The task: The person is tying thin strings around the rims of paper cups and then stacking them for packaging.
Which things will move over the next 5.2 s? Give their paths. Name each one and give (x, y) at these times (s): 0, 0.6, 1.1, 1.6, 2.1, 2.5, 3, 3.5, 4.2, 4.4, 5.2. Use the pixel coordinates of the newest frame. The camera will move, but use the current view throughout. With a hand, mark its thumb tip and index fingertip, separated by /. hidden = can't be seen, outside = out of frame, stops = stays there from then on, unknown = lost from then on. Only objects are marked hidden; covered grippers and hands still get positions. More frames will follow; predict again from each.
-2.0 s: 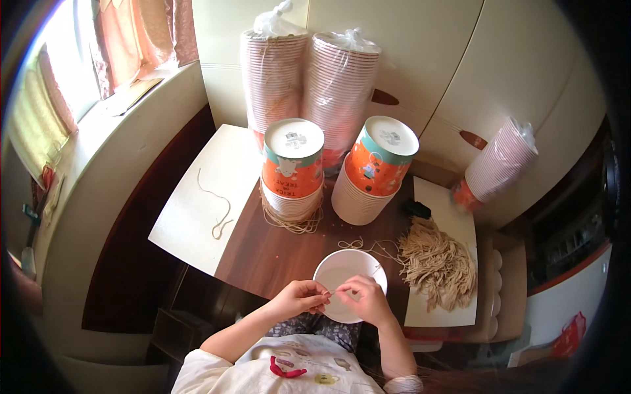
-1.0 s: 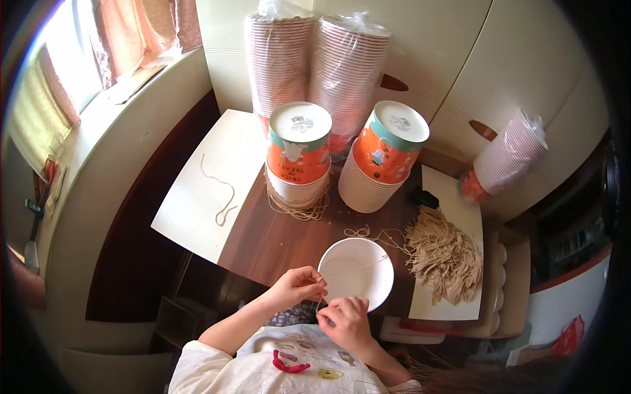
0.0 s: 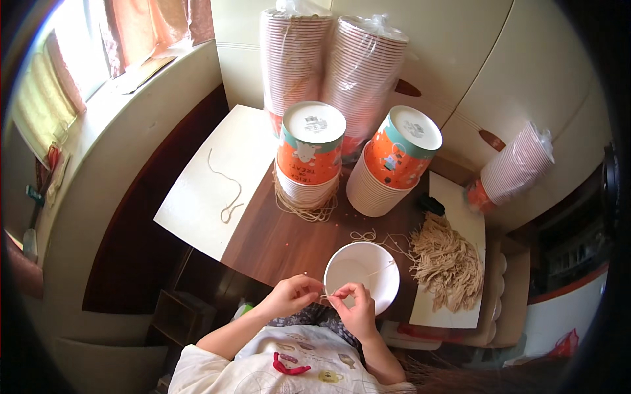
thin beige string: (326, 295) (324, 296) (327, 294) (326, 294) (328, 296) (329, 295) (335, 296) (335, 296) (338, 293) stops
left hand: (317, 295)/(318, 287) (316, 298)/(315, 293) (319, 296)/(322, 290) (322, 296)/(321, 292) (322, 296)/(322, 291) (324, 299)/(325, 292) (331, 298)/(330, 293) (332, 295)/(335, 296) (333, 296)/(333, 291) (330, 299)/(330, 294) (334, 293)/(336, 290)

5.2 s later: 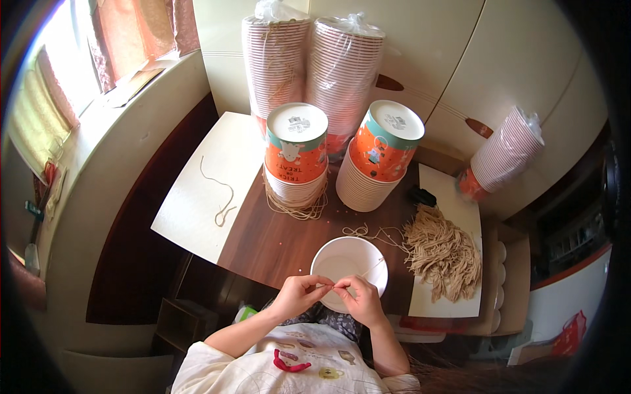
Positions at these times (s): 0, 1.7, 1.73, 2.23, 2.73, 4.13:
orange and teal paper cup with white inside: (349, 270) (349, 270) (349, 270) (349, 270) (349, 270) (355, 283)
thin beige string: (333, 286) (335, 292) (336, 292) (337, 286) (339, 287) (348, 283)
right hand: (335, 290)/(339, 285) (340, 292)/(343, 291) (340, 292)/(343, 292) (339, 282)/(340, 272) (338, 279)/(345, 270) (373, 269)/(380, 264)

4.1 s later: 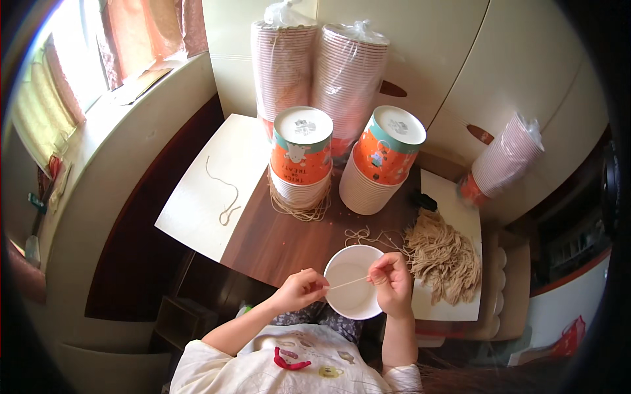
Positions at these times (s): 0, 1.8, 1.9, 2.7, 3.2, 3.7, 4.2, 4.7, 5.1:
orange and teal paper cup with white inside: (355, 282) (344, 271) (343, 271) (344, 266) (346, 266) (347, 265) (340, 262) stops
thin beige string: (348, 283) (314, 270) (313, 270) stops
left hand: (325, 292)/(325, 286) (306, 271)/(308, 267) (308, 273)/(309, 268) (308, 268)/(308, 265) (310, 264)/(310, 265) (307, 265)/(306, 264) (306, 265)/(306, 260) (308, 270)/(305, 266) (306, 272)/(305, 262)
right hand: (373, 268)/(380, 264) (318, 271)/(318, 268) (318, 271)/(318, 268) (313, 263)/(314, 261) (313, 263)/(314, 262) (309, 263)/(311, 262) (311, 259)/(313, 258) (313, 260)/(313, 259) (320, 274)/(317, 259)

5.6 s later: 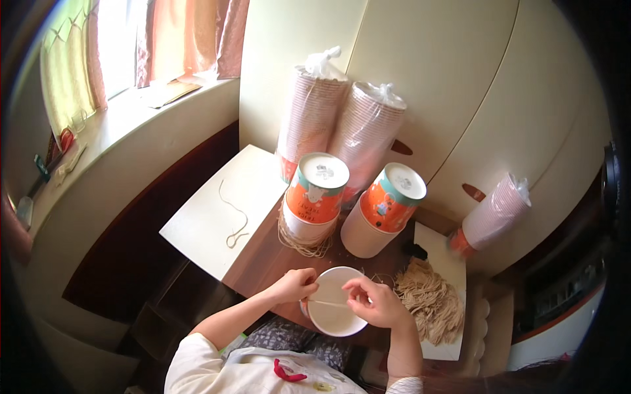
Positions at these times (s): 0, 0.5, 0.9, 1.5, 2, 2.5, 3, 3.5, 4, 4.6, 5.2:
orange and teal paper cup with white inside: (337, 300) (337, 141) (324, 143) (319, 184) stops
thin beige string: (329, 303) (337, 238) (315, 213) (297, 243) hidden hidden hidden hidden hidden hidden hidden
blue and white plastic tissue pack: (25, 211) (25, 211) (25, 211) (25, 211) (25, 211) (25, 211) (25, 211) (25, 215) hidden (142, 283) (212, 313)
left hand: (318, 285)/(312, 284) (294, 173)/(286, 175) (288, 161)/(285, 164) (283, 191)/(285, 185) (313, 201)/(318, 178) (153, 200)/(142, 189) (42, 215)/(34, 215) (38, 215)/(32, 214) unknown
right hand: (349, 303)/(346, 289) (347, 267)/(351, 244) (319, 225)/(320, 208) (303, 248)/(305, 233) (281, 275)/(280, 253) (245, 294)/(241, 272) (235, 289)/(239, 264) (238, 290)/(241, 266) (234, 289)/(239, 264) (212, 302)/(205, 289) (232, 297)/(234, 295)

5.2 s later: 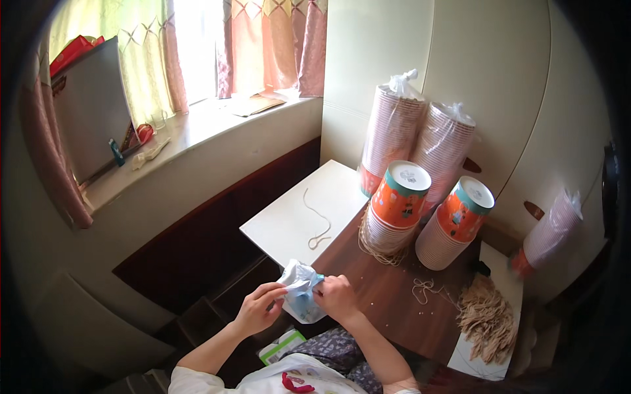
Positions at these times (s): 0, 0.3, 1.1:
left hand: (280, 300)/(287, 291) (283, 303)/(293, 293) (268, 293)/(266, 279)
right hand: (312, 290)/(314, 288) (308, 297)/(312, 295) (387, 256)/(389, 251)

